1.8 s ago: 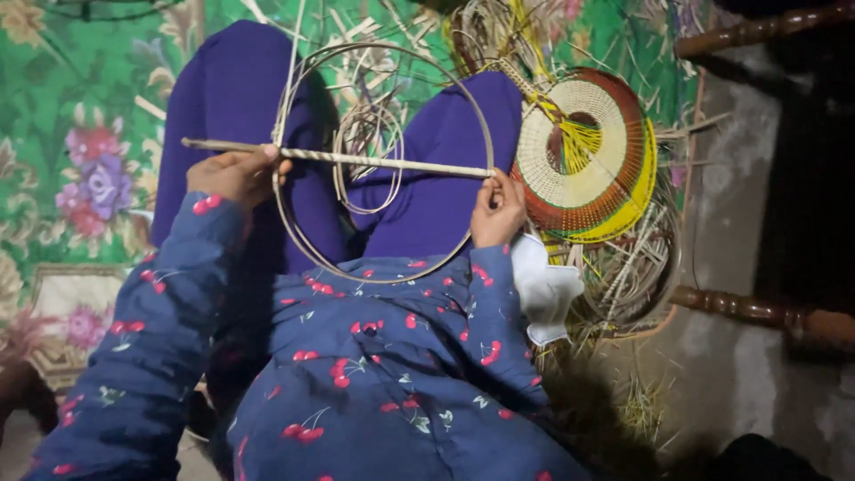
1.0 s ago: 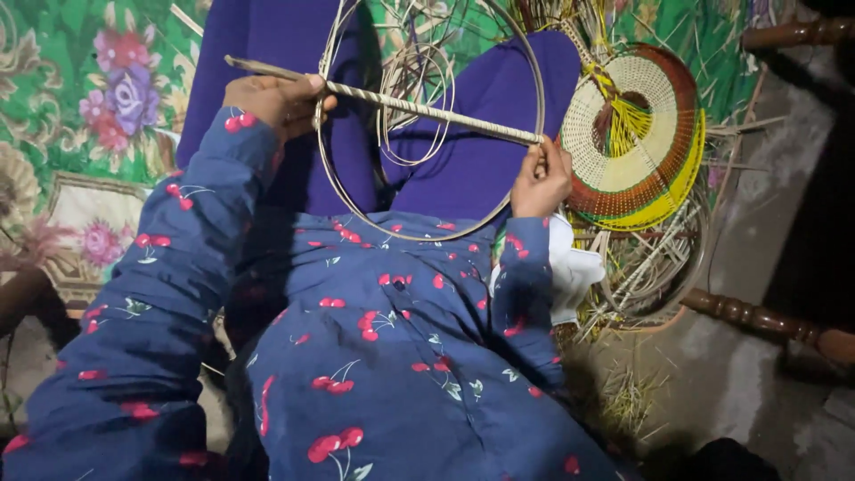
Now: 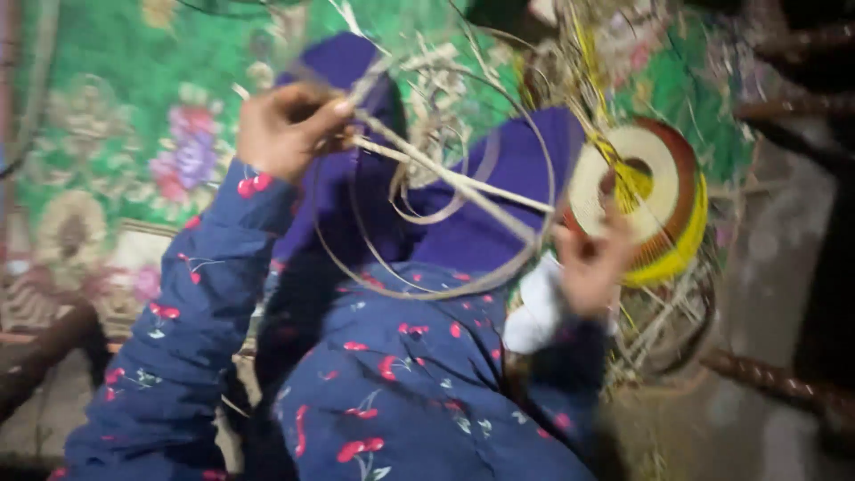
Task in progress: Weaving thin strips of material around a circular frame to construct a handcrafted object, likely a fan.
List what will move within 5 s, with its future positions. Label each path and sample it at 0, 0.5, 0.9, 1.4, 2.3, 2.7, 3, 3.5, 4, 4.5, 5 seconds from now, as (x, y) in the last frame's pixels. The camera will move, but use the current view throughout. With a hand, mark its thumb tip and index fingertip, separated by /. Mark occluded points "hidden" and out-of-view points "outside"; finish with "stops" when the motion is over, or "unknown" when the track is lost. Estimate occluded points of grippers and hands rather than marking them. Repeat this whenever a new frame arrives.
cane hoop frame with wrapped stick, inner ring and loose binding strips: (448, 180) (456, 233) (454, 236) (460, 229) (477, 247) (493, 246) (501, 249) (492, 235) (496, 235) (483, 230) (484, 228)
left hand: (347, 114)/(343, 116) (506, 151)/(508, 145) (505, 151)/(501, 144) (510, 133)/(501, 124) (552, 161)/(536, 149) (539, 162)/(539, 158) (546, 166)/(548, 160) (493, 131)/(498, 130) (498, 138)/(497, 134) (489, 126)/(486, 122) (490, 126)/(490, 118)
right hand: (561, 233)/(601, 208) (549, 193)/(582, 114) (633, 180)/(641, 131) (540, 245)/(540, 246) (572, 153)/(549, 161) (566, 172)/(568, 175) (580, 165)/(581, 159) (556, 150)/(556, 145) (554, 157)/(558, 153) (541, 138)/(536, 129) (541, 138)/(537, 129)

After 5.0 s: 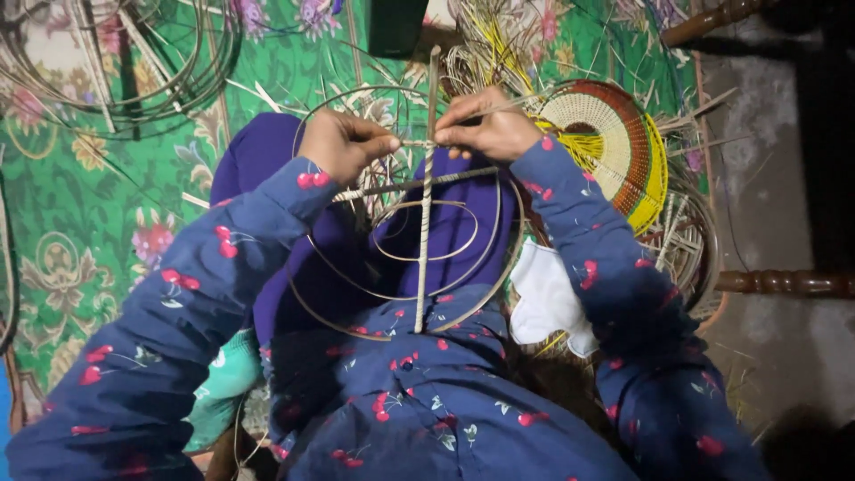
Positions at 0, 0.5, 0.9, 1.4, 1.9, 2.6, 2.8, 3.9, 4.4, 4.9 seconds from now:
cane hoop frame with wrapped stick, inner ring and loose binding strips: (425, 234) (424, 234) (432, 225) (411, 233) (382, 178) (397, 190) (394, 186) (399, 196) stops
cane hoop frame with wrapped stick: (401, 186) (401, 186) (401, 186) (401, 186) (401, 186) (399, 193) (396, 188) (399, 204) stops
left hand: (391, 148)/(391, 141) (360, 131)/(366, 138) (372, 142)/(378, 135) (363, 146)/(355, 152) (272, 198)/(276, 211) (292, 199)/(291, 209) (290, 198)/(291, 210) (288, 197)/(292, 203) (293, 194)/(292, 202) (303, 190)/(295, 209)
right hand: (439, 140)/(432, 134) (427, 132)/(420, 125) (415, 122)/(404, 114) (367, 125)/(355, 109) (504, 206)/(516, 176) (494, 202)/(497, 177) (493, 200)/(497, 174) (500, 196)/(504, 186) stops

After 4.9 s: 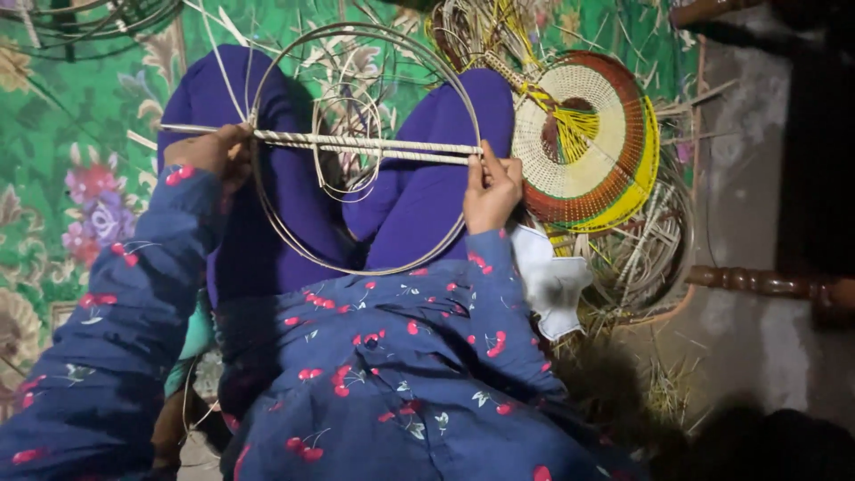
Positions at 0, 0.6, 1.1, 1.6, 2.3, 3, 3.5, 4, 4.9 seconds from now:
cane hoop frame with wrapped stick, inner ring and loose binding strips: (367, 143) (367, 140) (369, 138) (374, 137) (384, 132) (383, 134) (382, 133) (383, 136) (380, 140)
cane hoop frame with wrapped stick: (366, 151) (367, 148) (367, 144) (372, 145) (377, 145) stops
left hand: (248, 126)/(238, 148) (248, 123)/(234, 141) (236, 120)/(237, 125) (247, 140)/(252, 116) (251, 116)/(255, 120) (246, 117)/(252, 116) (244, 115)/(247, 113) (260, 114)/(261, 120) (259, 118)/(261, 121)
right hand: (473, 161)/(485, 146) (477, 162)/(484, 142) (478, 162)/(484, 144) (483, 164)/(486, 145) (501, 159)/(505, 137) (493, 169)/(503, 142) (497, 170)/(503, 140) (490, 171)/(497, 147) (487, 172)/(490, 154)

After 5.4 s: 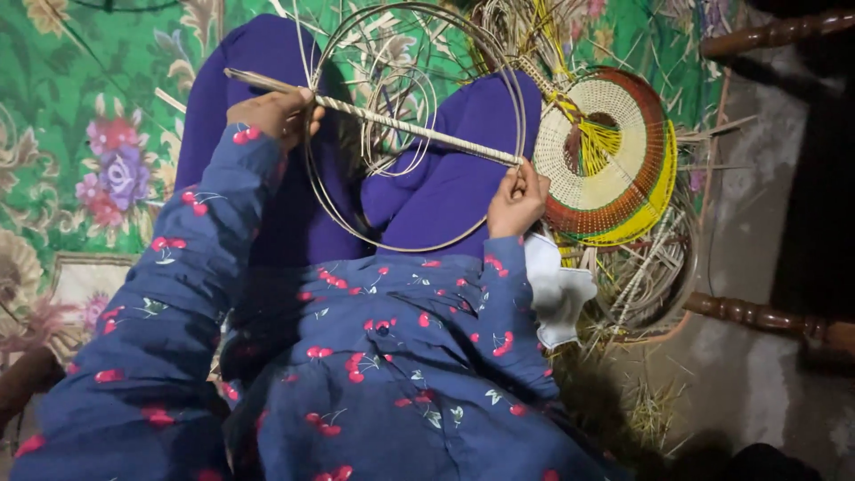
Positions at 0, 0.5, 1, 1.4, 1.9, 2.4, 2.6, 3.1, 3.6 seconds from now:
cane hoop frame with wrapped stick, inner ring and loose binding strips: (414, 130) (382, 117) (393, 196) (406, 192) (412, 195) stops
left hand: (303, 94)/(308, 96) (259, 35)/(268, 26) (395, 83)/(384, 70) (391, 60)/(370, 77) (375, 93)/(384, 84) (373, 85)/(386, 71) (401, 82)/(400, 75) (422, 85)/(411, 80) (430, 74)/(408, 74)
right hand: (515, 175)/(519, 161) (530, 189)/(571, 138) (419, 90)/(430, 75) (428, 85)/(425, 69) (450, 98)/(443, 86) (449, 83)/(443, 75) (442, 78)/(434, 67) (447, 74)/(433, 61) (442, 66)/(439, 60)

